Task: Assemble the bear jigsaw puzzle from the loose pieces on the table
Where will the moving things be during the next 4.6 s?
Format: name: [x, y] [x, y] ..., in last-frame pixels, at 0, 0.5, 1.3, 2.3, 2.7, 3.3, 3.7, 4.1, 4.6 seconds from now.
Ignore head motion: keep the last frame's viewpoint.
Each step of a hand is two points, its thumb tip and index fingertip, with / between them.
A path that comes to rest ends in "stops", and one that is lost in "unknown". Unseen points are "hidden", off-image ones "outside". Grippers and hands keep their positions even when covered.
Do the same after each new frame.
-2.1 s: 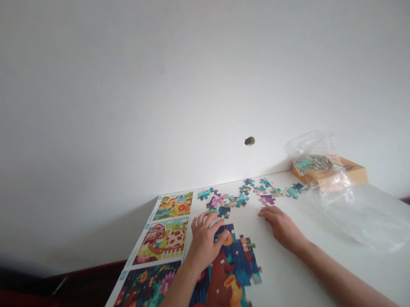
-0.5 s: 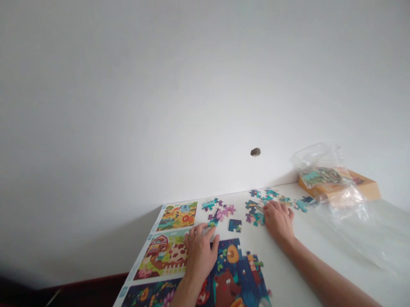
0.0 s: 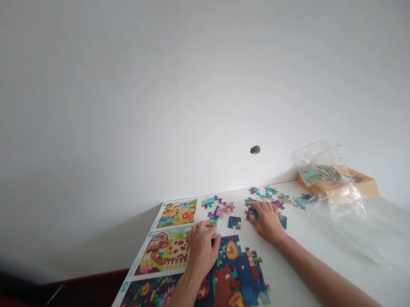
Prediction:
teal and purple puzzle piece: [254, 210] [256, 208] [234, 231] [234, 231] [235, 232] [244, 217] [243, 215] [240, 213] [240, 213]
left hand: [215, 234]/[217, 226] [218, 234]/[221, 223] [230, 241]/[229, 222] [226, 235]/[230, 233] [228, 241]/[229, 227] [236, 269]/[235, 236] stops
right hand: [254, 216]/[250, 206] [253, 208]/[254, 204] [240, 228]/[241, 224] [238, 238]/[235, 221] [240, 243]/[237, 224] [245, 224]/[246, 213] [245, 222]/[249, 221] [251, 219]/[254, 208] [248, 223]/[246, 210]

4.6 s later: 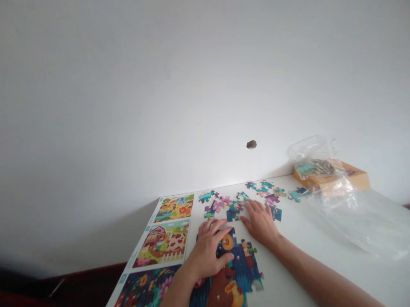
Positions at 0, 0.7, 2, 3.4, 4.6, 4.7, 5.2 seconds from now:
dark blue corner puzzle piece: [277, 214] [277, 214] [264, 215] [241, 215] hidden hidden hidden
purple and navy puzzle piece: hidden hidden hidden hidden [224, 227] [228, 230] [244, 211]
magenta striped puzzle piece: [272, 199] [272, 199] [272, 199] [257, 202] [265, 195] stops
left hand: [232, 258]/[233, 230] [232, 258]/[234, 230] [232, 258]/[234, 230] [213, 228]/[215, 218] [217, 227]/[222, 221] [223, 232]/[228, 226] [220, 233]/[221, 219]
right hand: [243, 216]/[242, 204] [244, 211]/[245, 198] [259, 224]/[260, 216] [243, 221]/[242, 212] [235, 235]/[228, 217] [236, 233]/[228, 222] [252, 208]/[250, 205]

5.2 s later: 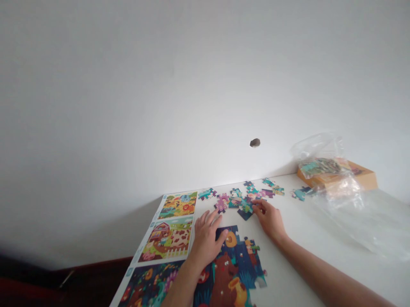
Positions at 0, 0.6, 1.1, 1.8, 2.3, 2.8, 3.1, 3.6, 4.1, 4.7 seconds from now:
dark blue corner puzzle piece: hidden hidden [250, 215] [244, 221] [242, 238] [239, 230] [236, 221] [271, 187] hidden hidden
left hand: [223, 230]/[224, 217] [225, 236]/[232, 224] [223, 232]/[226, 222] [226, 235]/[234, 223] [233, 237]/[238, 232] [229, 230]/[232, 229] [228, 228]/[229, 226] [227, 231]/[232, 228] stops
right hand: [255, 206]/[252, 203] [240, 230]/[233, 217] [249, 217]/[248, 209] [246, 219]/[242, 209] [239, 226]/[237, 217] [242, 222]/[239, 214] [242, 220]/[240, 211] [275, 190]/[277, 190] [259, 202]/[256, 198] [258, 203]/[257, 195]

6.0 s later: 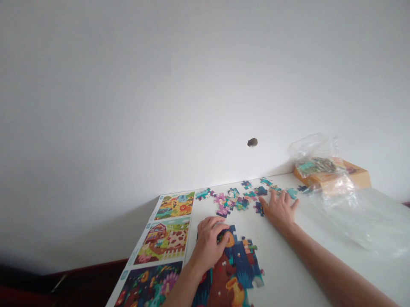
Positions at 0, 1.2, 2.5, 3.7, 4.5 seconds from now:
dark blue edge puzzle piece: [302, 188] [275, 189] [233, 226] [230, 223] [238, 222]
light teal puzzle piece: [291, 194] [268, 197] hidden hidden hidden
right hand: [262, 198]/[272, 191] [277, 194]/[277, 185] [238, 228]/[234, 218] [243, 219]/[237, 215] [243, 216]/[240, 216]

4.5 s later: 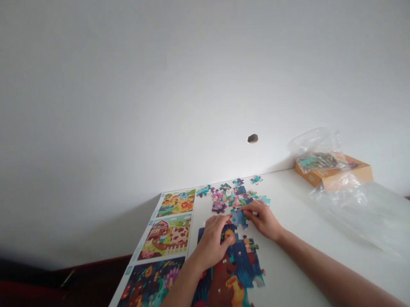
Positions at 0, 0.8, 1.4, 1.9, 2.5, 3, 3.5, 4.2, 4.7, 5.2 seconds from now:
dark blue edge puzzle piece: [239, 218] [240, 230] [241, 232] [240, 232] [242, 231] [242, 231] [242, 231] [242, 231] [242, 229] [238, 224]
turquoise leaf puzzle piece: hidden hidden hidden hidden [237, 214] [237, 214] [240, 213] [243, 212] [248, 210] [246, 208]
left hand: [229, 237]/[233, 218] [228, 238]/[236, 225] [230, 238]/[238, 232] [232, 238]/[238, 237] [231, 238]/[237, 236] [217, 223]/[219, 215] [218, 223]/[221, 215] [222, 225]/[226, 218] [242, 257]/[243, 236] [235, 242]/[238, 223]
right hand: [243, 212]/[240, 212] [240, 221]/[239, 223] [240, 223]/[240, 224] [240, 226]/[240, 225] [244, 221]/[242, 222] [249, 214]/[241, 210] [246, 216]/[249, 215] [246, 216]/[240, 208] [247, 212]/[245, 208] [246, 210]/[246, 212]

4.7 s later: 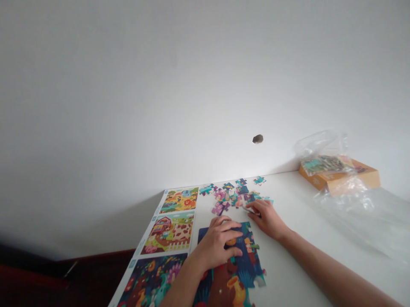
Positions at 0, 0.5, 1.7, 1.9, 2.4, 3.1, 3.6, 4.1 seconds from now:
turquoise leaf puzzle piece: [250, 211] [249, 208] [238, 225] [238, 225] [245, 232] [244, 231] [265, 218] [265, 218]
left hand: [244, 257]/[245, 236] [237, 241]/[240, 223] [230, 227]/[236, 219] [231, 228]/[233, 224] [235, 238]/[240, 220] [239, 241]/[238, 225] [222, 223]/[221, 211] [225, 226]/[229, 216]
right hand: [249, 212]/[247, 208] [249, 210]/[248, 212] [245, 221]/[248, 232] [243, 228]/[244, 228] [246, 219]/[243, 220] [249, 217]/[243, 214] [265, 198]/[261, 196] [261, 201]/[261, 195]

